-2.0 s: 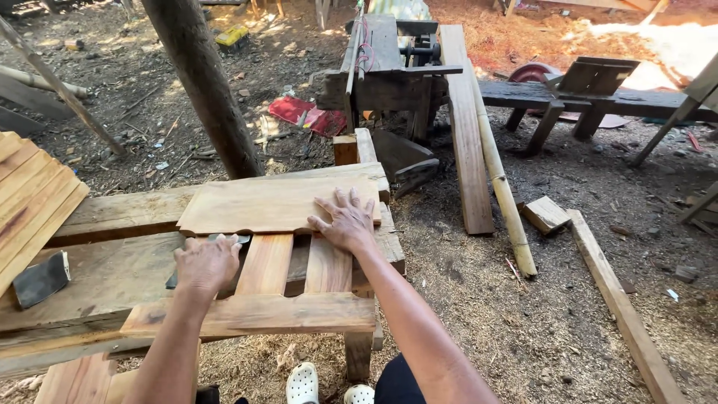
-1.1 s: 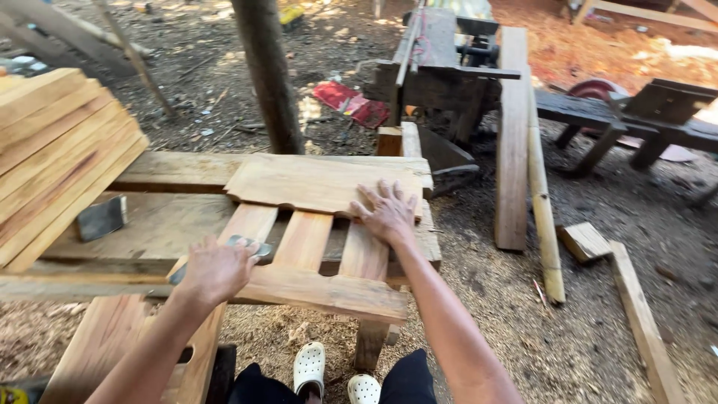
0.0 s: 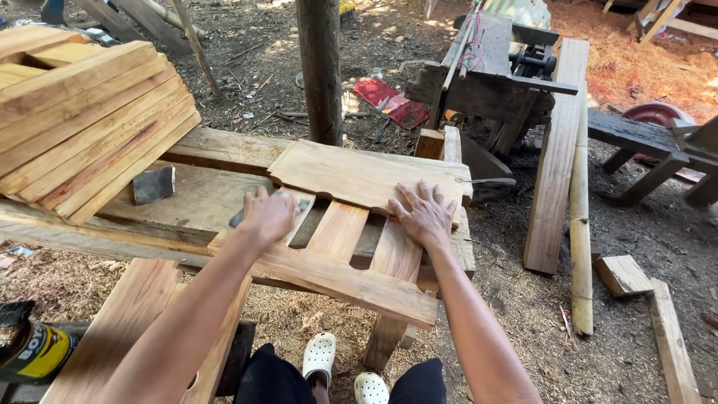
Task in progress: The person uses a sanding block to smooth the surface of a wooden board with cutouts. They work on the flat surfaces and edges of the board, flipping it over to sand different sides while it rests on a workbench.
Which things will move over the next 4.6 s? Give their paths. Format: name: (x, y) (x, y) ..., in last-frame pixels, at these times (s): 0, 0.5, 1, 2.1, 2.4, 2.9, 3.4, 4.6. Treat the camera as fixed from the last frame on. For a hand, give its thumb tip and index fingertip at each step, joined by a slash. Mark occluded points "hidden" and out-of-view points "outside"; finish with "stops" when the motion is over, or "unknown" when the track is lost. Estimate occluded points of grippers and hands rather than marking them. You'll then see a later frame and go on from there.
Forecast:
dark gray sanding block: (266, 212) (253, 216) (228, 231) (334, 229) (344, 221) (341, 223) (330, 230) (310, 217)
left hand: (291, 209)/(283, 216) (279, 214)/(272, 216) (262, 233)/(250, 229) (366, 232)/(358, 227) (367, 222)/(360, 216) (367, 219)/(361, 217) (355, 233)/(345, 228) (338, 216)/(333, 220)

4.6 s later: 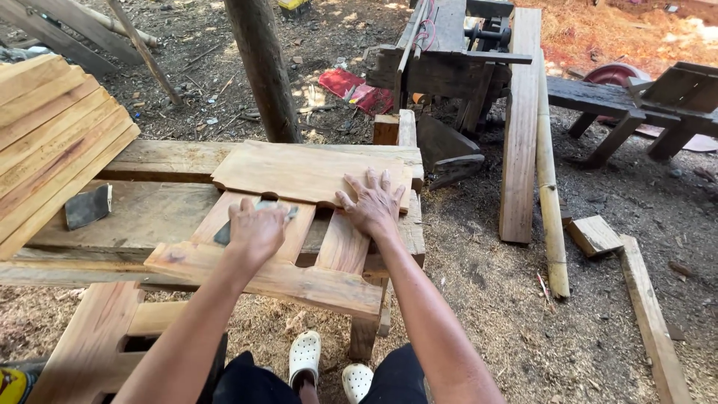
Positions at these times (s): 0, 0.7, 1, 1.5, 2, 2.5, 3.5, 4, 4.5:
dark gray sanding block: (252, 222) (252, 217) (258, 220) (269, 217) (265, 222) (256, 232) (240, 231) (248, 230) (272, 223)
left hand: (281, 218)/(278, 222) (275, 218)/(275, 212) (289, 217)/(289, 212) (293, 210)/(287, 219) (293, 224)/(286, 231) (279, 236)/(278, 238) (276, 230)/(268, 228) (281, 229)/(273, 229) (302, 220)/(294, 221)

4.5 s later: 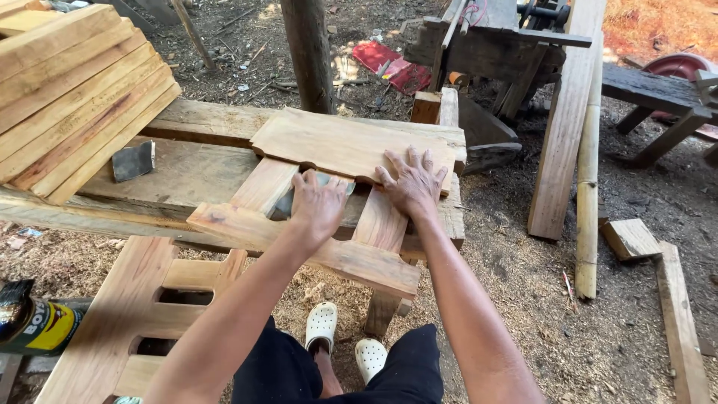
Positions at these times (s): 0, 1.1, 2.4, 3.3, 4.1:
dark gray sanding block: (312, 194) (314, 200) (314, 189) (299, 192) (288, 187)
left hand: (343, 194)/(333, 195) (341, 204)/(334, 195) (339, 186)/(335, 199) (328, 189)/(320, 198) (305, 196)/(316, 191)

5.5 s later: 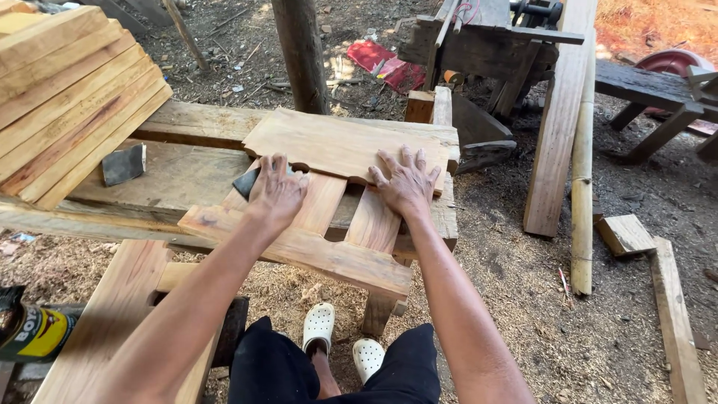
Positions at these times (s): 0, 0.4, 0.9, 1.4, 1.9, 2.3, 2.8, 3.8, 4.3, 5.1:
dark gray sanding block: (267, 181) (272, 184) (280, 193) (287, 182) (307, 184) (312, 187) (314, 189) (295, 191) (290, 184) (271, 190)
left hand: (277, 189)/(293, 182) (273, 204)/(312, 179) (295, 208)/(305, 199) (303, 188)/(310, 184) (315, 198)/(325, 192) (317, 200)/(327, 191) (338, 195)/(333, 193) (325, 193)/(330, 192) (319, 188)/(321, 189) (289, 200)/(297, 195)

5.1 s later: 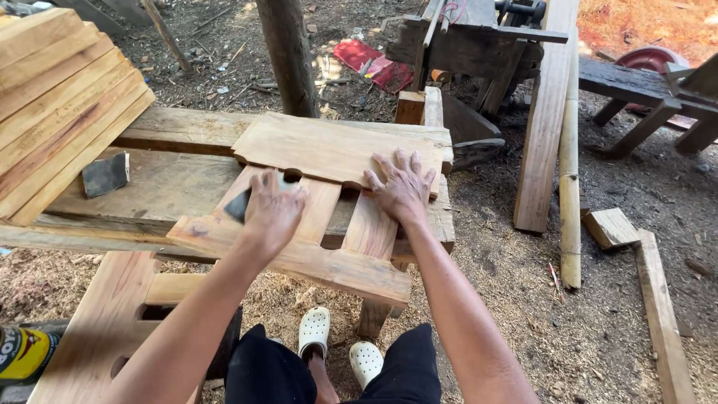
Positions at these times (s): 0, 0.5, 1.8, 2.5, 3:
dark gray sanding block: (263, 198) (273, 187) (156, 311) (263, 240) (267, 215)
slatted wooden board with cutouts: (315, 198) (319, 197) (274, 194) (284, 195) (283, 192)
left hand: (282, 208)/(290, 202) (292, 196)/(293, 188) (177, 318)/(167, 287) (297, 255)/(314, 236) (292, 222)/(311, 216)
right hand: (366, 171)/(376, 155) (366, 171)/(377, 154) (280, 317)/(288, 279) (372, 194)/(375, 173) (367, 191)/(374, 171)

